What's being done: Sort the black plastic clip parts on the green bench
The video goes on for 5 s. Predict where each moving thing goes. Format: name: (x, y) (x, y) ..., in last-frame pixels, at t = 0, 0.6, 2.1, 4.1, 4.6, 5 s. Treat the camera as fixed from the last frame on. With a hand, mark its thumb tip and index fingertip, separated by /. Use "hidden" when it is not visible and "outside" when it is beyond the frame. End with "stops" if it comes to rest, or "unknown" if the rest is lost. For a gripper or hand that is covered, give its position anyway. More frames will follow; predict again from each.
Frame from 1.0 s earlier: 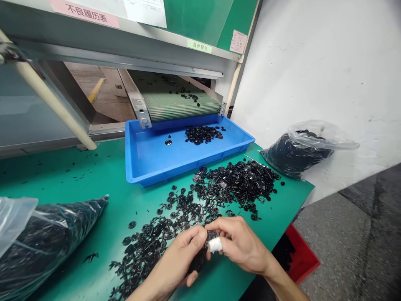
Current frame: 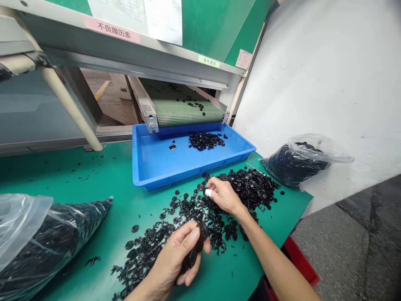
stack of black plastic discs: (195, 246) (192, 239) (196, 242) hidden (323, 136) (321, 143)
left hand: (202, 227)/(205, 246) (198, 222)/(199, 216) (203, 223)/(201, 240) unknown
right hand: (210, 192)/(205, 189) (211, 214)/(207, 204) (207, 187)/(199, 186) (205, 215)/(202, 208) unknown

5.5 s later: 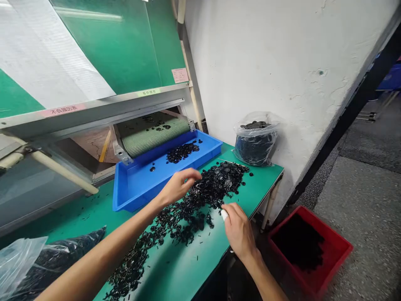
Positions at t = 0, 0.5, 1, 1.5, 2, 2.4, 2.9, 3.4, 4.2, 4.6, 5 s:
stack of black plastic discs: hidden hidden hidden hidden (171, 218) (160, 219) (163, 228) (159, 234) (149, 231) (163, 218) (164, 221)
left hand: (192, 178)/(202, 180) (171, 220)/(185, 220) (152, 221)/(161, 225) (142, 223)/(151, 224) (155, 222)/(161, 219) (157, 219)/(160, 218) (158, 223)/(164, 226) (159, 221)/(164, 228) (157, 219)/(158, 220) (163, 214)/(165, 230) (162, 213)/(163, 235)
right hand: (229, 213)/(219, 206) (196, 223)/(189, 217) (185, 214)/(177, 214) (178, 222)/(171, 218) (175, 219)/(175, 216) (179, 221)/(169, 225) (173, 228)/(159, 223) (168, 228)/(161, 233) (185, 204)/(184, 208) (173, 219)/(163, 216) (166, 223)/(162, 221)

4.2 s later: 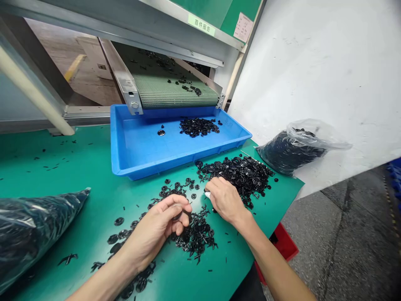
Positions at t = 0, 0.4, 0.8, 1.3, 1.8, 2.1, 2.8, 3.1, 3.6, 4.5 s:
stack of black plastic discs: (176, 217) (193, 204) (198, 209) (192, 202) (187, 212) (182, 212) (192, 202) (193, 207) (176, 189) (166, 200)
left hand: (188, 204)/(188, 204) (198, 200)/(195, 219) (201, 200)/(197, 226) (194, 192)/(199, 194) (198, 195)/(195, 205) (193, 190)/(189, 205) (195, 194)/(194, 208) (193, 196)/(194, 198) (181, 179)/(181, 180) (180, 175)/(181, 185)
right hand: (212, 191)/(208, 195) (205, 207)/(192, 200) (198, 211)/(191, 207) (215, 170)/(212, 169) (216, 179)/(207, 178) (211, 177)/(205, 175) (205, 209)/(192, 204) (203, 209)/(190, 205) (210, 170)/(202, 168) (203, 172)/(197, 164)

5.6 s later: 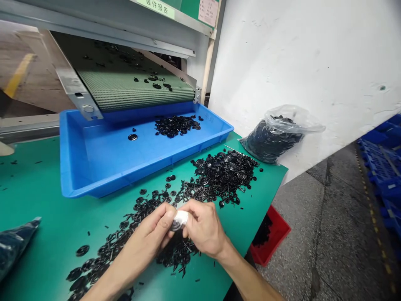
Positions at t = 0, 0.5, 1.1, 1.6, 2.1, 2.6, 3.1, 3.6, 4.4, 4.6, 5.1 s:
stack of black plastic discs: (175, 224) (149, 215) (160, 227) (178, 227) (147, 207) (150, 228) (164, 223) (177, 218) (171, 215) (159, 215) (159, 235)
left hand: (178, 209)/(173, 231) (159, 196)/(163, 198) (174, 205)/(178, 202) (182, 215)/(174, 239) (154, 191)/(159, 192) (170, 204)/(171, 198) (178, 207)/(177, 224) (177, 208)/(171, 226) (174, 204)/(169, 230) (165, 197)/(172, 194) (176, 208)/(177, 202)
right hand: (186, 214)/(176, 220) (204, 205)/(194, 204) (198, 198)/(185, 190) (188, 227)/(177, 225) (212, 182)/(203, 179) (211, 184)/(200, 182) (202, 199)/(198, 198) (193, 219)/(179, 212) (196, 202)/(188, 204) (206, 198)/(195, 197) (202, 198)/(189, 191)

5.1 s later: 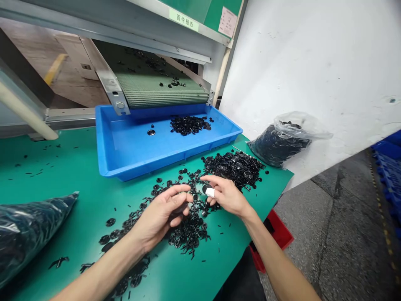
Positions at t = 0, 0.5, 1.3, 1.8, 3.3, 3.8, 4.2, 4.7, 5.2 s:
stack of black plastic discs: (175, 214) (193, 206) (172, 201) (177, 214) (194, 213) (184, 204) (174, 206) (178, 215) (195, 211)
left hand: (190, 194)/(190, 189) (194, 196)/(191, 211) (179, 183)/(185, 182) (192, 195)/(192, 195) (199, 204)/(195, 223) (191, 189)/(192, 188) (185, 188)/(183, 191) (191, 192)/(194, 201) (199, 206)/(185, 223)
right hand: (211, 190)/(200, 183) (198, 209)/(194, 203) (222, 196)/(209, 194) (217, 200)/(215, 203) (203, 214)/(197, 215) (226, 179)/(217, 178) (226, 184)/(213, 180) (218, 189)/(209, 174) (206, 214)/(191, 203)

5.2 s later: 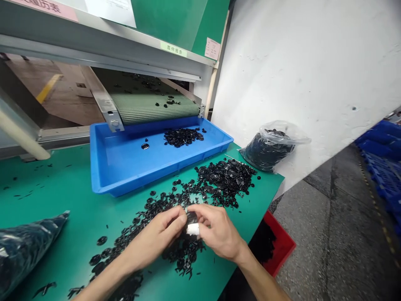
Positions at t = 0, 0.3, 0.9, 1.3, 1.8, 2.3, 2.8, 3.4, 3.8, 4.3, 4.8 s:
stack of black plastic discs: (188, 222) (184, 228) (167, 220) (180, 229) (184, 224) (186, 219) (167, 219) (185, 218) (183, 228) (167, 218) (163, 218)
left hand: (191, 216)/(178, 234) (190, 211)/(187, 230) (174, 201)/(179, 203) (190, 208)/(188, 225) (189, 208)/(185, 225) (188, 207)/(186, 223) (172, 200)/(176, 203) (190, 210)/(186, 226) (192, 219)/(180, 238) (179, 198)/(174, 207) (170, 201)/(175, 193)
right hand: (199, 225)/(184, 214) (195, 222)/(181, 219) (215, 190)/(211, 196) (199, 221)/(191, 231) (192, 228)/(182, 216) (200, 211)/(189, 209) (213, 187)/(205, 189) (195, 218)/(188, 210) (195, 224)/(189, 229) (227, 191)/(218, 190) (223, 193)/(211, 190)

